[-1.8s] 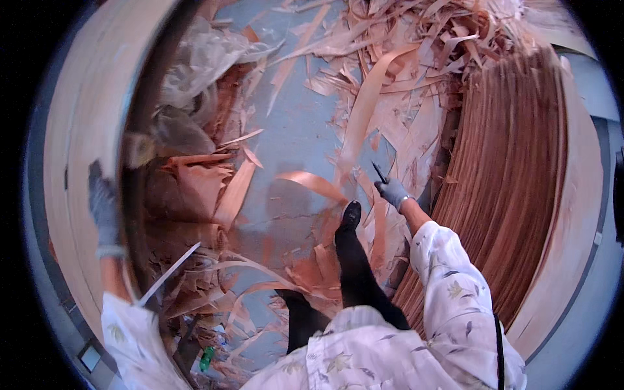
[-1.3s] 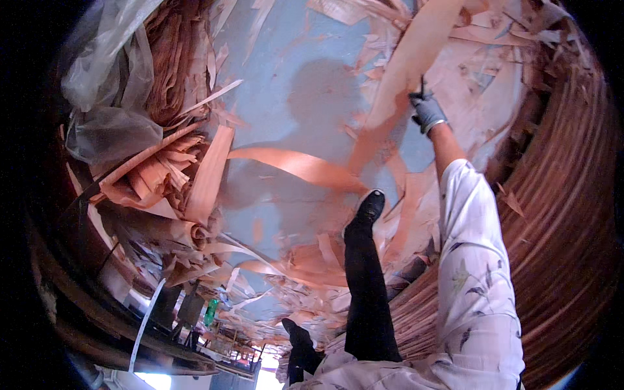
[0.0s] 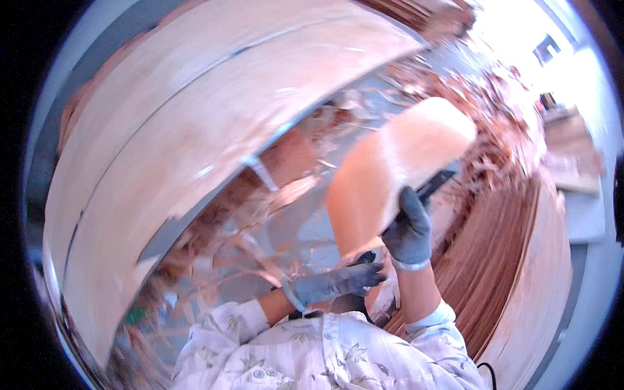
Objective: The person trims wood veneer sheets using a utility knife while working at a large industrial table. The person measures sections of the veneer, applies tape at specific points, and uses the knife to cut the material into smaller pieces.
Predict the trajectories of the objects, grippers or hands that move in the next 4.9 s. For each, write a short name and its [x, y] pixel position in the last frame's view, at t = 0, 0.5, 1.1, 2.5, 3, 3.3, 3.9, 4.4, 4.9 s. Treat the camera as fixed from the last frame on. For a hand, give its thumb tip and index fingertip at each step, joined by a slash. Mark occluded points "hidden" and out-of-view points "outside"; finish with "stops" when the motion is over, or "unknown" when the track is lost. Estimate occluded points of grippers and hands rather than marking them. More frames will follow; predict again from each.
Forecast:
black utility knife: [435, 183] [267, 124] [246, 137] [253, 138] [254, 148] [247, 139] [134, 253] [135, 268] [148, 223]
long narrow veneer strip: [385, 166] [129, 187] [170, 231] [164, 239] [184, 226] [185, 229] [154, 255] [154, 255] [186, 221]
left hand: [353, 266]/[376, 260] [83, 267]/[82, 253] [131, 277]/[132, 277] [112, 280]/[112, 285] [134, 292]/[124, 291] [136, 295]/[131, 294] [139, 282]/[123, 290] [139, 280]/[122, 290] [148, 248]/[129, 247]
right hand: [414, 193]/[415, 169] [269, 102]/[263, 121] [246, 157]/[242, 149] [257, 154]/[249, 138] [258, 162]/[247, 141] [256, 148]/[246, 138] [137, 252]/[138, 245] [136, 260]/[136, 257] [153, 216]/[153, 211]

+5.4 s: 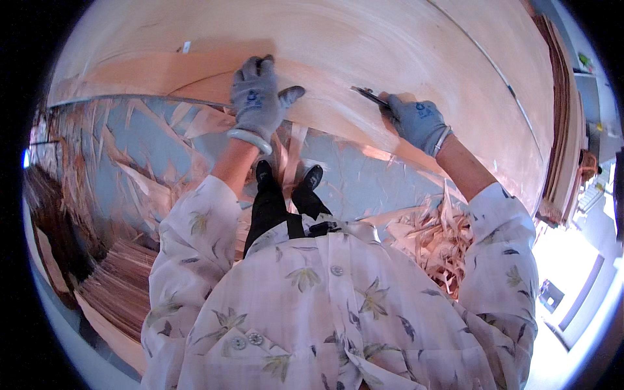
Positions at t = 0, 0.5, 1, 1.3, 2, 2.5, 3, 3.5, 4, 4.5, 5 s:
black utility knife: [373, 98] [431, 175] [442, 149] [454, 150] [459, 188] [460, 209] [460, 183] [459, 184] [348, 68] [342, 79] [428, 122]
white tape strip: hidden hidden hidden [450, 178] [450, 178] [450, 178] [449, 178] [451, 185] [332, 80] [334, 91] [425, 133]
left hand: [297, 89]/[268, 59] [295, 88]/[268, 58] [297, 90]/[275, 69] [296, 90]/[276, 76] [306, 91]/[281, 76] [292, 88]/[269, 74] [292, 92]/[281, 76] [291, 93]/[285, 78] [296, 92]/[294, 76] [308, 104]/[324, 80] [310, 103]/[330, 80]
right hand: [387, 114]/[387, 102] [434, 191]/[439, 189] [440, 159]/[449, 141] [455, 158]/[459, 148] [441, 249]/[439, 250] [440, 219]/[435, 212] [446, 185]/[438, 183] [443, 189]/[437, 188] [340, 92]/[338, 87] [332, 99]/[339, 102] [414, 139]/[412, 133]

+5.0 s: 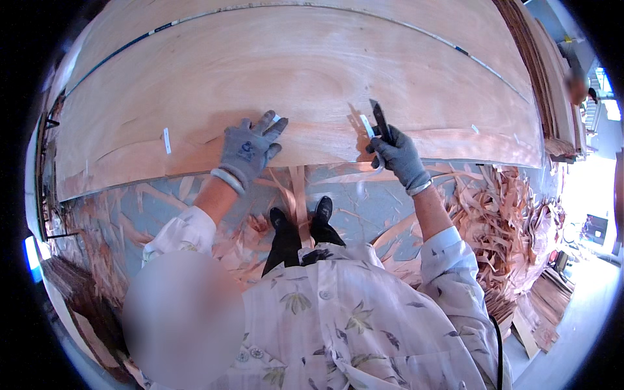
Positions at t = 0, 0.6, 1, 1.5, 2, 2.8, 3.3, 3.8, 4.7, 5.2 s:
black utility knife: [380, 120] [351, 121] [368, 138] [359, 138] [376, 141] [404, 146] [279, 149] [206, 127] [222, 144] [220, 145]
white tape strip: [370, 132] [375, 146] [378, 153] [374, 149] [377, 144] [382, 134] [247, 168] [232, 172] [241, 179] [238, 180]
left hand: [274, 147]/[282, 122] [340, 154]/[352, 132] [340, 156]/[358, 141] [341, 158]/[357, 140] [341, 159]/[356, 141] [386, 179]/[387, 151] [214, 165]/[205, 148] [211, 157]/[207, 136] [210, 168]/[211, 145] [206, 169]/[209, 148]
right hand: [373, 141]/[372, 135] [354, 140]/[358, 131] [362, 156]/[364, 156] [358, 154]/[359, 153] [389, 183]/[381, 171] [403, 163]/[406, 166] [284, 162]/[284, 157] [214, 136]/[222, 130] [229, 163]/[232, 161] [222, 168]/[224, 164]

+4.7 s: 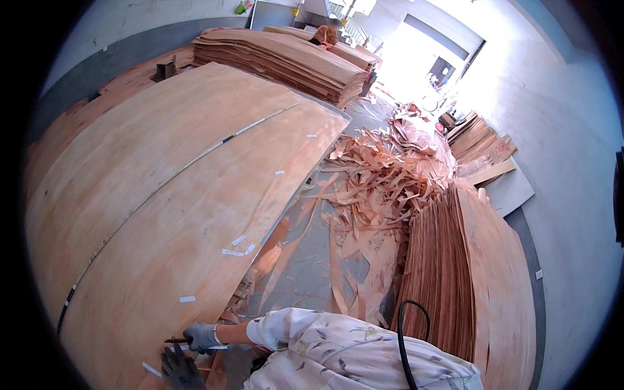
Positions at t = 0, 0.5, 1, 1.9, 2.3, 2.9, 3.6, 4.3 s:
black utility knife: [178, 340] [178, 342] [187, 335] [191, 372] [159, 370] [121, 388] hidden hidden
white tape strip: [210, 347] [208, 349] [186, 345] [171, 368] [165, 377] outside hidden hidden
left hand: [188, 359]/[174, 346] [187, 362]/[174, 349] outside [194, 375]/[175, 368] outside outside outside unknown
right hand: [194, 347]/[194, 344] [194, 353]/[193, 350] [198, 343]/[194, 341] [200, 376]/[202, 372] [169, 376]/[169, 374] outside unknown

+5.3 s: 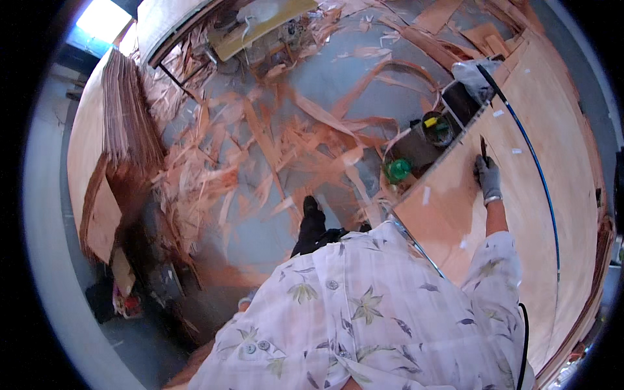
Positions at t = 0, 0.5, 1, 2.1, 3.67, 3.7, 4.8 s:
black utility knife: [484, 150] [489, 170] [462, 165] [490, 99] [435, 121] stops
large veneer sheet: [531, 214] [531, 214] [531, 214] [531, 214] [532, 190] stops
long blue rod: [551, 210] [551, 210] [551, 210] [551, 210] [539, 217] stops
left hand: [266, 289]/[267, 284] [240, 162]/[244, 163] [365, 84]/[366, 89] [422, 46]/[422, 51] [535, 56]/[533, 58] [537, 56]/[535, 57] [511, 52]/[512, 54]
right hand: [480, 157]/[479, 162] [480, 170]/[486, 175] [459, 163]/[461, 170] [482, 92]/[484, 96] [434, 110]/[428, 115] stops

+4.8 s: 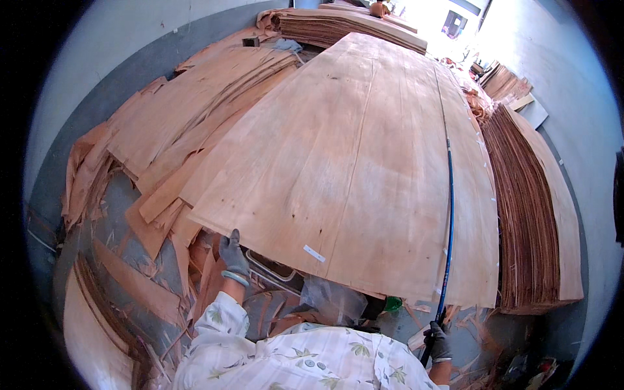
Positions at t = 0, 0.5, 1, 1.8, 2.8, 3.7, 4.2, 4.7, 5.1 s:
black utility knife: [442, 317] [445, 310] [461, 292] [471, 293] [490, 304] [471, 285] [467, 285] [436, 267] [433, 324]
large veneer sheet: [366, 166] [380, 176] [393, 165] [427, 161] [448, 170] [452, 182] [460, 187] [463, 211] [463, 211]
long blue rod: [451, 190] [456, 202] [468, 190] [482, 191] [503, 211] [461, 186] [458, 191] [437, 212] [337, 196]
left hand: [236, 231]/[234, 228] [255, 200]/[245, 184] [265, 230]/[255, 216] [290, 242]/[281, 231] [342, 243]/[334, 239] [413, 263]/[411, 264] [420, 263]/[419, 265] [425, 309]/[425, 300] [312, 307]/[312, 303]
right hand: [435, 324]/[434, 324] [435, 317]/[432, 310] [454, 301]/[452, 295] [460, 302]/[458, 297] [483, 308]/[484, 306] [461, 293]/[459, 291] [458, 293]/[455, 292] [437, 279]/[430, 278] [426, 331]/[421, 333]

